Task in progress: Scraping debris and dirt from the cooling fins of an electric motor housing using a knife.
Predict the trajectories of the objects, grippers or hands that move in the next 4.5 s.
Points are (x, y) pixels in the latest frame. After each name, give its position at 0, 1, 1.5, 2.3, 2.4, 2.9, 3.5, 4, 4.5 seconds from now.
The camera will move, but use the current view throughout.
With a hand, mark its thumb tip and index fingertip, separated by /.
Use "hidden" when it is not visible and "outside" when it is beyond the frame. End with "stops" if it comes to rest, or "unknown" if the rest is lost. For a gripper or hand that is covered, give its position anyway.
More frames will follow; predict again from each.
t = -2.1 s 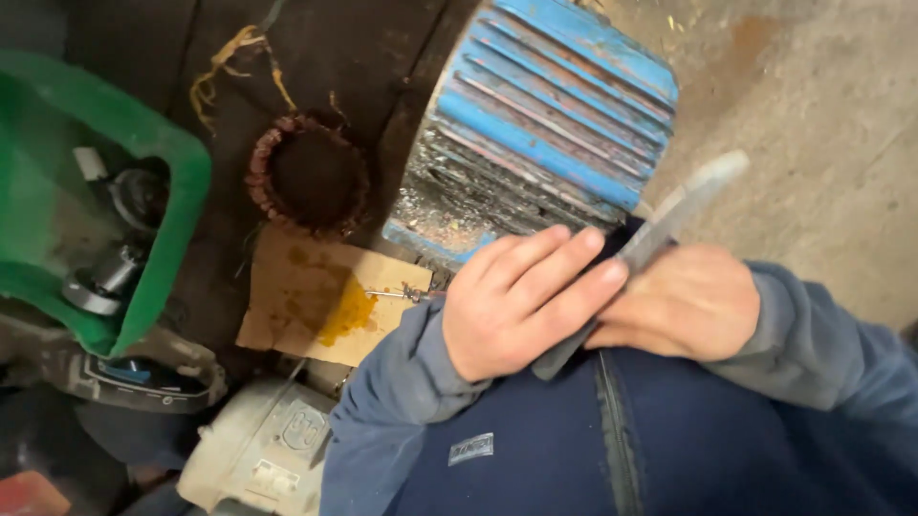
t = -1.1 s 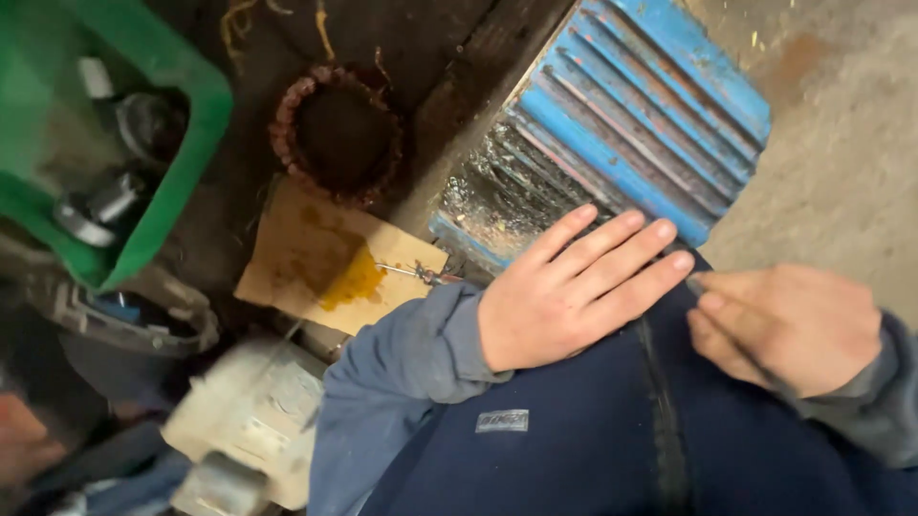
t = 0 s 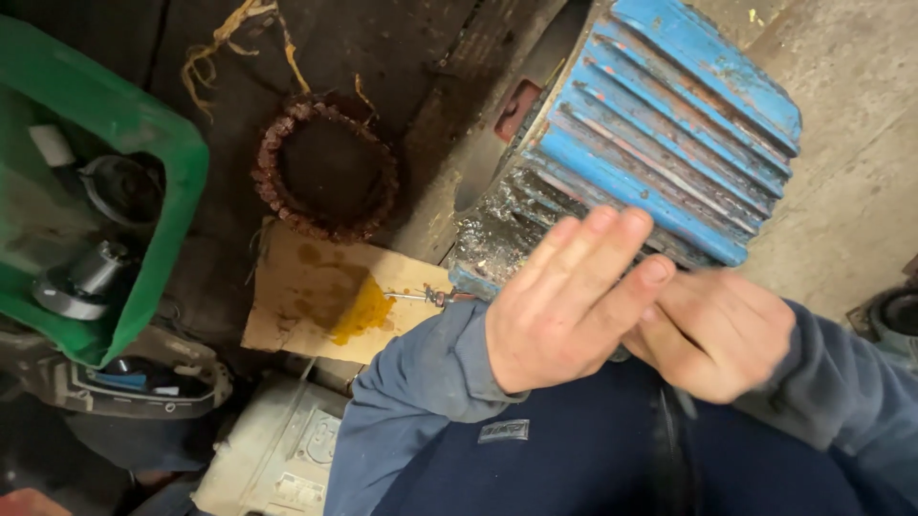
knife with black handle: (641, 315) (629, 302) (657, 292) (636, 290) (634, 279) (656, 305) (656, 285) (654, 306) (665, 302)
left hand: (622, 294)/(657, 251) (604, 283)/(644, 242) (608, 284)/(645, 239) (618, 286)/(655, 245) (617, 285)/(656, 242) (621, 294)/(670, 257) (634, 289)/(681, 230) (642, 300)/(657, 255) (632, 295)/(665, 246)
right hand: (625, 308)/(647, 302) (618, 291)/(626, 281) (637, 285)/(659, 279) (629, 297)/(637, 295) (627, 293)/(638, 289) (645, 306)/(662, 297) (649, 294)/(652, 282) (644, 309)/(675, 313) (640, 344)/(663, 297)

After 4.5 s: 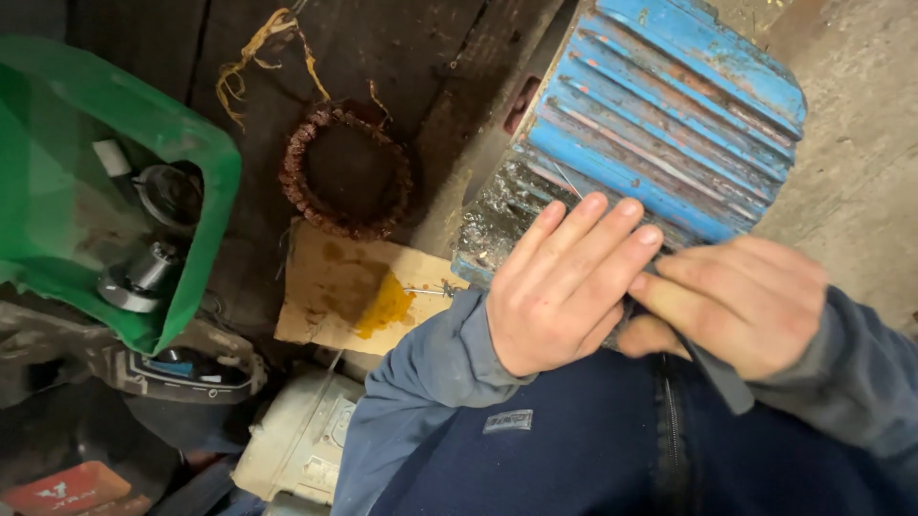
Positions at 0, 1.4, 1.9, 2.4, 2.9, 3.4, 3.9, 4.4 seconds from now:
knife with black handle: (650, 287) (656, 256) (663, 233) (640, 204) (642, 189) (664, 199) (598, 250) (732, 241)
left hand: (618, 280)/(645, 230) (612, 270)/(645, 214) (602, 259)/(636, 186) (619, 259)/(632, 187) (484, 310)/(500, 265) (489, 166)/(505, 121) (457, 179)/(463, 149) (492, 169)/(499, 147)
right hand: (628, 329)/(646, 281) (679, 305)/(668, 281) (690, 260)/(689, 234) (686, 247)/(675, 219) (707, 187)/(671, 177) (701, 188)/(656, 174) (615, 278)/(593, 258) (799, 319)/(789, 296)

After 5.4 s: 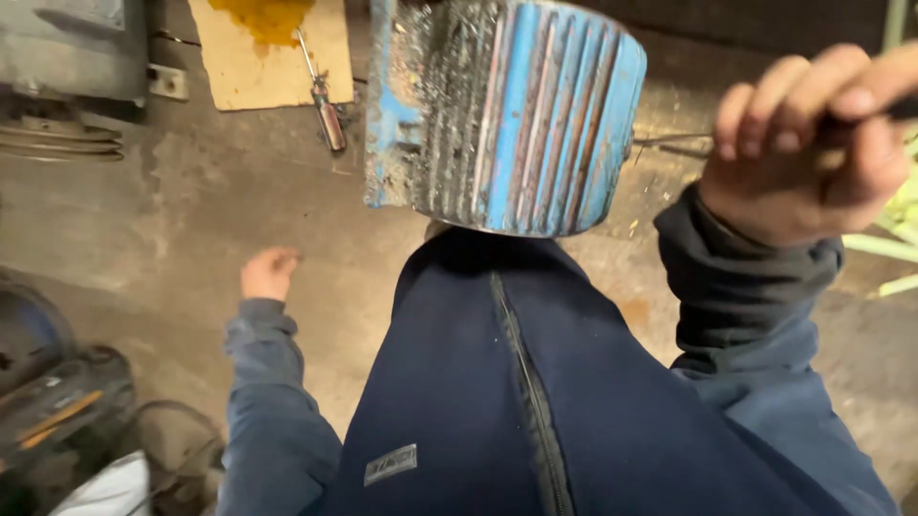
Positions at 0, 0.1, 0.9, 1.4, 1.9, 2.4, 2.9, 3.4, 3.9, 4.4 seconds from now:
knife with black handle: (767, 136) (810, 40) outside outside outside outside outside outside outside outside
left hand: (293, 258)/(295, 250) (305, 275)/(309, 267) (339, 217)/(327, 196) (482, 212)/(461, 183) (575, 238)/(563, 224) (576, 251)/(565, 241) stops
right hand: (888, 131)/(832, 125) outside/(812, 57) outside outside outside outside outside outside outside outside

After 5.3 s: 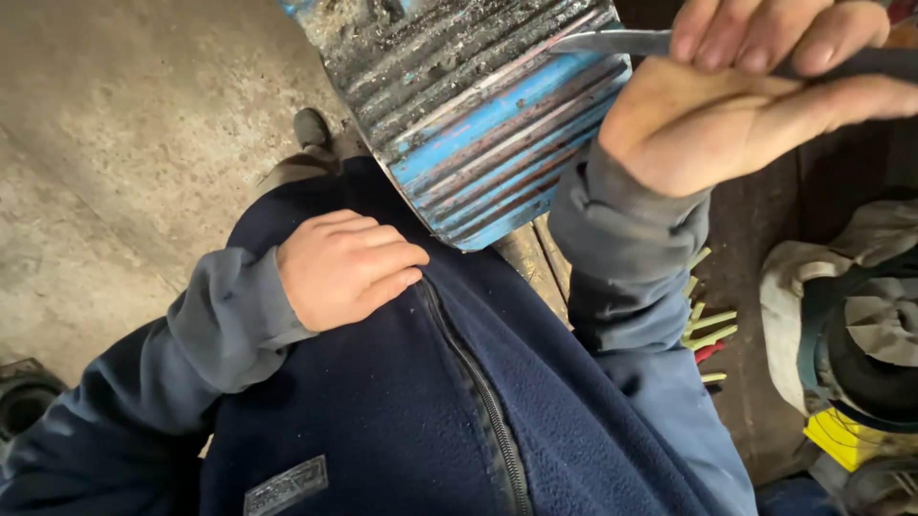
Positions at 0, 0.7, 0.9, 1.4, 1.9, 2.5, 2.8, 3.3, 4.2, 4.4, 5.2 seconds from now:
knife with black handle: (724, 50) (725, 60) (733, 68) (708, 52) (674, 66) (721, 65) (700, 51) (669, 56) (596, 95) (683, 36) hidden
left hand: (416, 281)/(417, 267) (468, 294)/(478, 286) (491, 288)/(493, 275) (494, 294)/(491, 282) (502, 277)/(510, 266) (492, 284)/(490, 270) (492, 281)/(495, 268) (494, 280)/(496, 267) (494, 287)/(490, 273) stops
right hand: (902, 96)/(788, 52) (816, 83)/(846, 46) (782, 96)/(765, 45) (726, 81)/(720, 47) (703, 59)/(700, 47) (736, 69)/(741, 65) (727, 69)/(733, 28) (676, 63)/(682, 46) (629, 104)/(633, 67) (626, 105)/(648, 63) unknown

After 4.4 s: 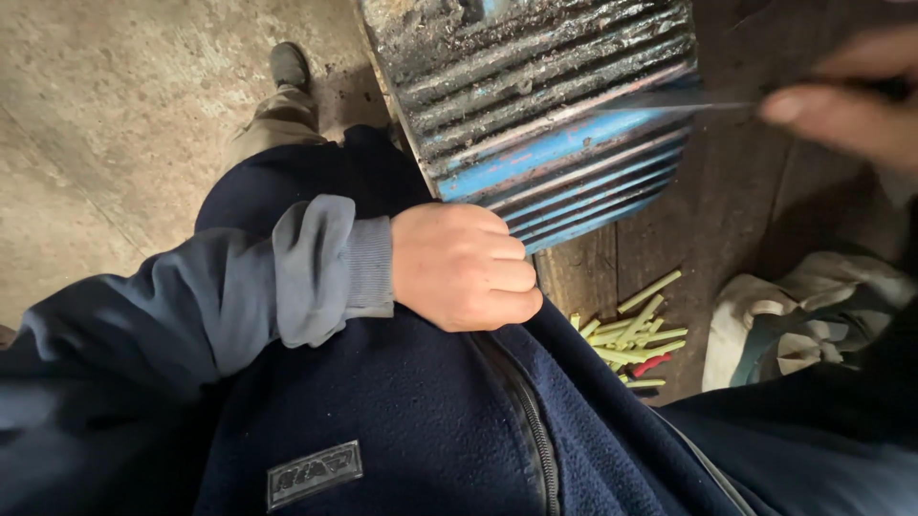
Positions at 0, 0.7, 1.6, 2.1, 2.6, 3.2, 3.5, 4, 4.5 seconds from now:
knife with black handle: (760, 103) hidden (735, 149) (701, 147) (687, 156) (716, 139) (707, 140) (614, 158) (625, 136)

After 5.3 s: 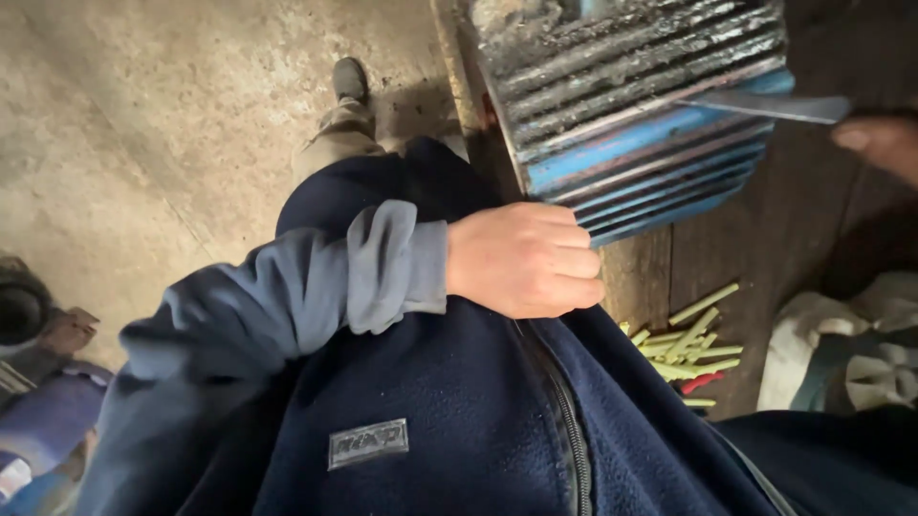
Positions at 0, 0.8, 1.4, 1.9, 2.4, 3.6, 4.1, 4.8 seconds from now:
knife with black handle: (846, 110) (697, 142) (659, 139) (717, 124) (783, 107) hidden (565, 232) (544, 169)
left hand: (577, 302)/(574, 289) (575, 297)/(573, 284) (574, 300)/(565, 287) (571, 307)/(567, 291) (565, 298)/(569, 289) (542, 310)/(569, 309) (382, 231)/(402, 241) (295, 41)/(323, 71)
right hand: (653, 171)/(713, 150) (694, 169)/(738, 147) (679, 159)/(700, 127) unknown

